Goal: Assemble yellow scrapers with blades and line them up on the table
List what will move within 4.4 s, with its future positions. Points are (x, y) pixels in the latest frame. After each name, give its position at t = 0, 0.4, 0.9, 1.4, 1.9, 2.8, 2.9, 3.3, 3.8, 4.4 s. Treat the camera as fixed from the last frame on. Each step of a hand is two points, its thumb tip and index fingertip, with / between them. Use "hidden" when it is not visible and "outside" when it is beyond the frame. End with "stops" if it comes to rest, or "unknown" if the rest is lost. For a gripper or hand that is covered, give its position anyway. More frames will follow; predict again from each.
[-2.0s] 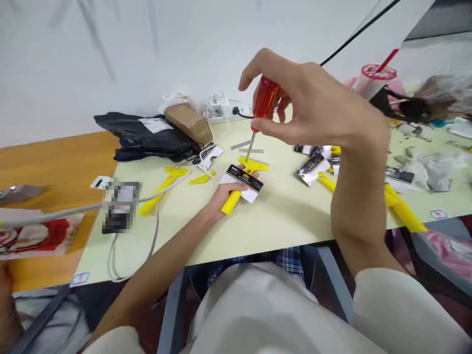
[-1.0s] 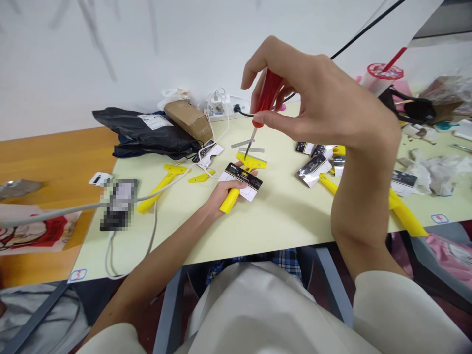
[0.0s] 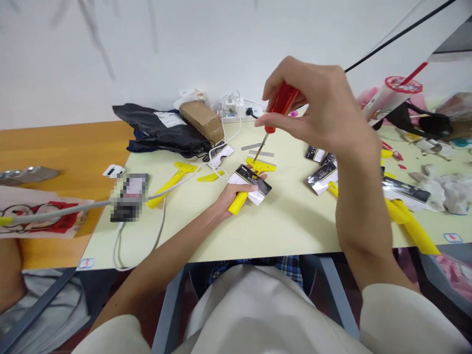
red-handled screwdriver: (273, 121) (278, 119) (275, 117) (267, 108) (264, 104) (272, 96) (267, 97) (257, 99) (262, 107) (267, 111)
right hand: (260, 124)/(266, 109) (266, 122)/(272, 105) (265, 123)/(268, 102) (265, 116)/(261, 92) (262, 114)/(262, 87) (268, 104)/(265, 81) (267, 108)/(260, 76) (251, 111)/(252, 78) (254, 117)/(260, 83) (252, 125)/(258, 87)

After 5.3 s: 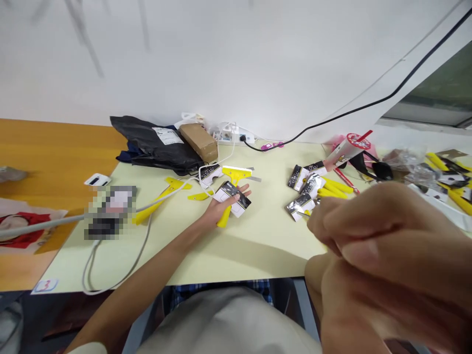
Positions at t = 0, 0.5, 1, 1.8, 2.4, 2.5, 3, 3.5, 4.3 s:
red-handled screwdriver: hidden hidden hidden (266, 184) (277, 180) (279, 179) (282, 174) (225, 251) (255, 214)
yellow scraper with card sleeve: (231, 199) (239, 182) (234, 190) (253, 216) (265, 210) (270, 209) (274, 208) (271, 202) (271, 202)
yellow scraper handle: (159, 199) (159, 199) (159, 199) (159, 199) (159, 199) (159, 199) (159, 199) (165, 191) (187, 236)
left hand: (242, 195)/(244, 186) (250, 189)/(248, 172) (242, 193)/(239, 181) (257, 206)/(258, 201) (263, 228)/(260, 219) (268, 230)/(265, 213) (281, 226)/(275, 215) (170, 195)/(166, 181) (198, 216)/(201, 218)

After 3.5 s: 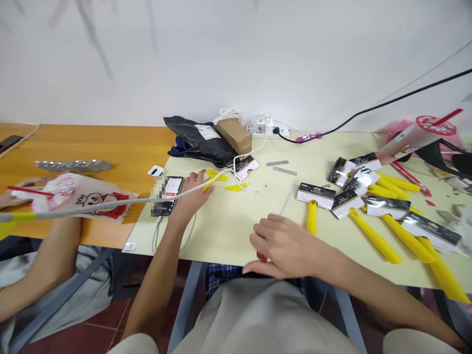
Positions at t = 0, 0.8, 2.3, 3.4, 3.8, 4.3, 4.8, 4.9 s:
red-handled screwdriver: (271, 239) (293, 208) (297, 217) stops
yellow scraper handle: (206, 182) (230, 222) (265, 209) (271, 215) (269, 217) (261, 207) stops
yellow clamp plate: (236, 187) (236, 187) (252, 170) (267, 191) (266, 192) (261, 185) stops
left hand: (211, 186)/(208, 173) (239, 205)/(240, 208) (271, 196)/(271, 194) (277, 201)/(278, 196) (275, 196)/(276, 196) (263, 187)/(263, 182) (259, 183)/(258, 179) (258, 182)/(258, 180)
right hand: (246, 265)/(264, 249) (283, 242)/(287, 239) (262, 176)/(255, 175) (275, 192)/(272, 193) (274, 191)/(271, 193) (282, 169)/(284, 165) stops

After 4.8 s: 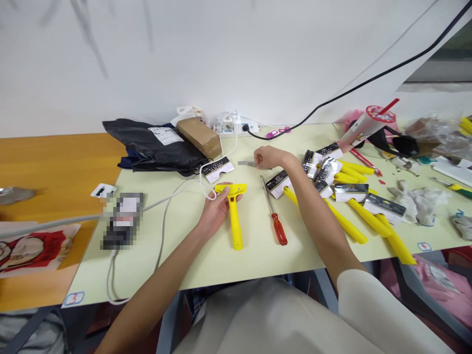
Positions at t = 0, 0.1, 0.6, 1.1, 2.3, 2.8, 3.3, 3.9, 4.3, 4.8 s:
yellow clamp plate: (230, 189) (230, 188) (228, 189) (225, 189) (233, 199) (235, 193) stops
metal scraper blade: (247, 163) (246, 162) (243, 163) (243, 159) (229, 193) (229, 186) (233, 185) (236, 188) (238, 190) (233, 186)
right hand: (254, 168)/(256, 164) (253, 166)/(254, 162) (248, 164)/(249, 159) (248, 164)/(250, 162) (234, 189)/(235, 186) (234, 187)/(232, 183) (236, 189)/(234, 184) (240, 187)/(237, 182) (239, 187)/(240, 187) (235, 188)/(238, 185)

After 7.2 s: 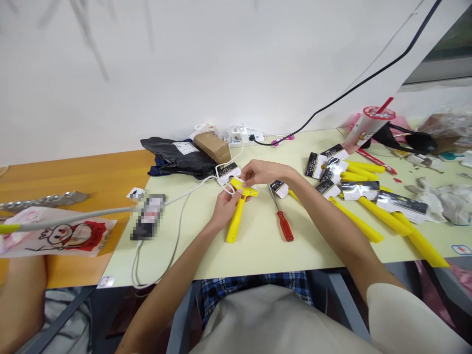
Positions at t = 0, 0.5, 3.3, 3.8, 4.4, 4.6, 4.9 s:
yellow scraper handle: (238, 208) (252, 178) (233, 193) (227, 189) (230, 190) stops
yellow clamp plate: (244, 189) (259, 170) (237, 172) (228, 169) (234, 171) stops
metal scraper blade: (243, 182) hidden (238, 167) (228, 164) (235, 166) stops
left hand: (244, 189)/(243, 183) (258, 191)/(262, 176) (237, 182)/(230, 178) (230, 177)/(223, 176) (235, 178)/(228, 177) (237, 180)/(231, 178) (236, 180)/(232, 178)
right hand: (247, 187)/(246, 187) (259, 170)/(252, 159) (236, 254)/(245, 255) (243, 194)/(243, 189) (251, 166)/(249, 170) (247, 169)/(246, 173) (244, 173)/(244, 175)

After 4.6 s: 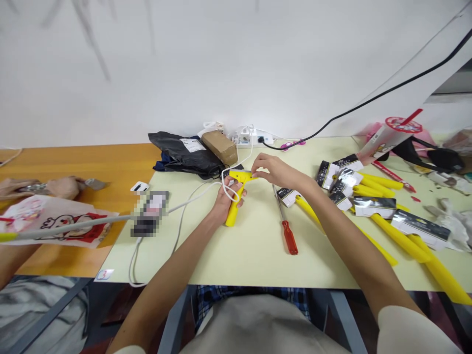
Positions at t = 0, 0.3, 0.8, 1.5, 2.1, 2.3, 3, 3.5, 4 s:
yellow clamp plate: (242, 177) (240, 178) (241, 178) (243, 180) (244, 179) (244, 180) (243, 181) (243, 180) (234, 172)
metal scraper blade: (243, 171) (241, 172) (243, 172) (244, 174) (244, 174) (246, 174) (246, 175) (244, 174) (234, 166)
right hand: (255, 174)/(253, 177) (252, 177)/(251, 179) (250, 177)/(253, 176) (257, 179)/(255, 180) (259, 181)/(258, 182) (259, 181)/(258, 182) (253, 181)/(256, 178) (253, 180)/(256, 180) (257, 198)/(257, 194)

